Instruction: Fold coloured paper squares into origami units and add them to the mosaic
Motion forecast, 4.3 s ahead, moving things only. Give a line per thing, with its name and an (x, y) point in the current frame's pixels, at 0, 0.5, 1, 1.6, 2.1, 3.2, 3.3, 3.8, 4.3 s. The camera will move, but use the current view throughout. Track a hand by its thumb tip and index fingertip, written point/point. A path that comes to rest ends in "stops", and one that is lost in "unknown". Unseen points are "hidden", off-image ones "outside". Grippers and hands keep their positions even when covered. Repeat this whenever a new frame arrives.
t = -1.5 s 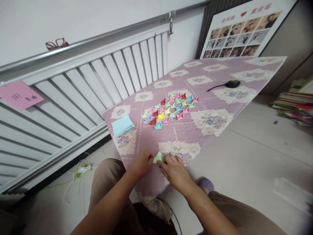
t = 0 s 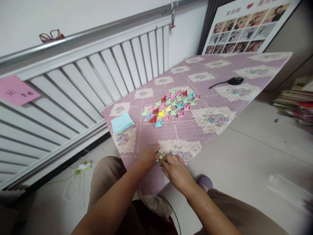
left hand: (160, 153)/(159, 145) (160, 152)/(158, 144) (160, 152)/(158, 144) (153, 151)/(155, 149) (152, 168)/(156, 162) (154, 161)/(156, 158) (154, 161)/(156, 159) (154, 160)/(155, 160) (154, 158)/(155, 160)
right hand: (163, 166)/(159, 161) (168, 164)/(165, 161) (164, 165)/(161, 159) (160, 166)/(158, 162) (160, 166)/(159, 162) (160, 161)/(158, 158) (160, 161)/(159, 159) (160, 159)/(160, 160) (161, 158)/(161, 160)

